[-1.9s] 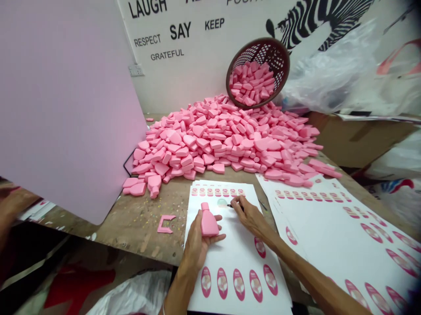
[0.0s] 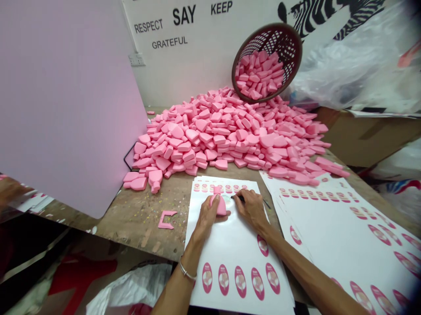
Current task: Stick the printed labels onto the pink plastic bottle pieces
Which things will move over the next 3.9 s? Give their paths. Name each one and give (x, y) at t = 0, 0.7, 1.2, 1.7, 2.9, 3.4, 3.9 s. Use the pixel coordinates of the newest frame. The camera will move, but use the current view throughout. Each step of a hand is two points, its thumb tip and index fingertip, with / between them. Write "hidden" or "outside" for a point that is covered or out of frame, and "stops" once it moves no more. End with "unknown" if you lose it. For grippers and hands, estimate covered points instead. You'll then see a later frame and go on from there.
black tweezers: (237, 198) (239, 198) (239, 205) (238, 207) (227, 203) (224, 161) (230, 170)
pink plastic bottle piece: (219, 202) (218, 202) (220, 205) (219, 206) (217, 220) hidden hidden
round green printed label: (227, 199) (226, 198) (223, 208) (220, 210) (216, 227) hidden hidden
left hand: (219, 195)/(223, 198) (216, 195)/(221, 198) (208, 195)/(227, 200) (206, 195)/(226, 199) (230, 237)/(228, 216) unknown
right hand: (236, 197)/(236, 199) (231, 197)/(237, 198) (230, 204)/(225, 200) (228, 204)/(224, 200) (213, 216)/(215, 193) (219, 167)/(222, 160) (221, 176)/(228, 170)

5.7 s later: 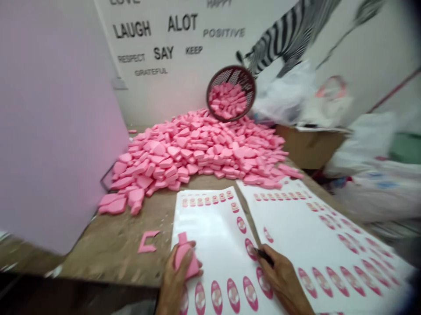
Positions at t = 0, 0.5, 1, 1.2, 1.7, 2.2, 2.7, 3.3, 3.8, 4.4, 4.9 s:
black tweezers: (262, 255) (307, 240) (345, 228) (326, 219) (245, 242) (247, 246) (245, 247) (244, 252) (237, 251) stops
pink plastic bottle piece: (186, 257) (189, 257) (193, 258) (195, 255) (220, 259) (226, 252) (224, 252) (220, 255) (215, 253) (213, 255) (212, 255)
white label sheet with pink stickers: (214, 245) (263, 233) (299, 224) (294, 222) (279, 224) stops
round green printed label: hidden (234, 250) (234, 250) (234, 250) (234, 250) (234, 250) (233, 249) (224, 258) (219, 257) stops

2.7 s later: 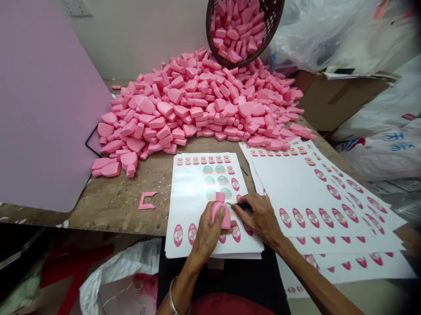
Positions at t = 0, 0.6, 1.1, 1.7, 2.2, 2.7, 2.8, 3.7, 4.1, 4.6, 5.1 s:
black tweezers: (242, 206) (241, 212) (234, 211) (234, 212) (233, 212) (232, 211) (233, 210) (193, 148) (187, 146) (235, 190) (226, 206)
pink plastic bottle piece: (220, 213) (217, 214) (213, 213) (211, 214) (211, 214) (211, 214) (210, 213) hidden hidden hidden hidden
pink plastic bottle piece: hidden hidden hidden hidden hidden hidden hidden hidden (178, 145) (179, 206) (203, 216)
round green printed label: (230, 207) (220, 217) (215, 217) (213, 217) (212, 217) (212, 218) (211, 216) hidden hidden hidden hidden
left hand: (225, 206)/(225, 205) (204, 201)/(222, 202) (198, 201)/(218, 199) (196, 201)/(219, 204) (194, 202)/(217, 203) (202, 204)/(218, 204) (217, 214)/(220, 205) (95, 245)/(101, 228) (49, 225)/(72, 201) (186, 198)/(190, 198) (211, 209)/(210, 208)
right hand: (236, 206)/(239, 205) (230, 210)/(226, 205) (224, 211)/(221, 206) (222, 210)/(218, 207) (221, 210)/(217, 207) (221, 210)/(218, 207) (220, 210)/(217, 208) (190, 152)/(191, 148) (186, 149)/(189, 148) (227, 189)/(226, 190) (224, 206)/(224, 207)

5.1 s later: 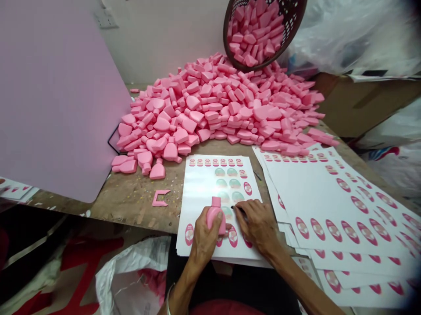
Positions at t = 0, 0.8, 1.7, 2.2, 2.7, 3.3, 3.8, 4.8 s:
black tweezers: (238, 209) (240, 212) (234, 213) (226, 201) (241, 197) (256, 193) (252, 196) (252, 198)
pink plastic bottle piece: (216, 217) (215, 216) (212, 216) (217, 227) hidden hidden hidden hidden
pink plastic bottle piece: hidden (171, 173) (171, 173) (171, 173) (168, 173) (206, 216) (235, 202) (233, 204)
round green printed label: (227, 213) (225, 212) (214, 219) (217, 231) hidden hidden hidden hidden
left hand: (224, 210)/(223, 210) (219, 209)/(221, 207) (198, 203)/(218, 205) (225, 236)/(223, 221) (153, 273)/(156, 259) (214, 209)/(215, 212) (241, 195)/(240, 197) (238, 197)/(237, 198)
right hand: (237, 208)/(236, 209) (232, 210)/(237, 211) (223, 211)/(218, 207) (215, 214)/(219, 188) (164, 178)/(175, 169) (248, 194)/(248, 192) (249, 196)/(249, 196) (245, 197)/(250, 198)

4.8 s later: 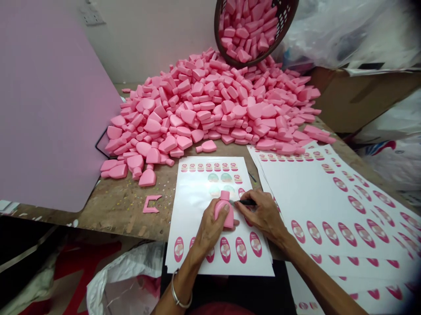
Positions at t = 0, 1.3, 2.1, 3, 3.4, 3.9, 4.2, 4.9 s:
black tweezers: (246, 202) (236, 211) (234, 212) (218, 161) (213, 141) (232, 198) (227, 202) (230, 203)
pink plastic bottle piece: (224, 211) (211, 215) (209, 215) hidden hidden hidden hidden hidden
pink plastic bottle piece: (207, 146) (207, 146) (207, 146) (207, 146) (204, 145) (200, 216) (206, 213) (205, 213)
round green printed label: (234, 204) (216, 216) (214, 215) hidden hidden hidden hidden hidden
left hand: (230, 203)/(230, 203) (197, 201)/(221, 202) (196, 202)/(217, 202) unknown
right hand: (239, 202)/(244, 202) (223, 211)/(221, 206) (221, 211)/(220, 207) (210, 167)/(210, 156) (205, 153)/(212, 148) (229, 199)/(230, 198) (226, 202)/(227, 204) (226, 202)/(228, 205)

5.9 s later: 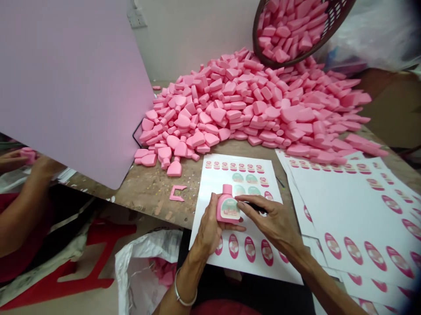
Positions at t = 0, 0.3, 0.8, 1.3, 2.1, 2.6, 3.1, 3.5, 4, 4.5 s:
black tweezers: (253, 206) (250, 205) (249, 204) (249, 204) (227, 190) (173, 161) (231, 206) (253, 186) (252, 189) (255, 185)
pink plastic bottle piece: (228, 206) (227, 205) (225, 203) (226, 201) (211, 230) hidden hidden hidden hidden hidden
pink plastic bottle piece: (174, 168) (174, 168) (174, 168) (174, 168) (174, 168) (170, 168) (210, 216) (231, 193) stops
round green printed label: (230, 208) (229, 208) (227, 207) (228, 205) (215, 232) hidden hidden hidden hidden hidden
left hand: (215, 192)/(234, 195) (214, 192)/(233, 196) (213, 191)/(231, 193) (226, 197)/(233, 193) (221, 249)/(220, 225) unknown
right hand: (239, 203)/(234, 199) (238, 203)/(234, 199) (237, 202)/(232, 197) (236, 201)/(233, 196) (212, 202)/(216, 179) (166, 172)/(177, 164) (224, 213)/(225, 195) (252, 185)/(251, 185) stops

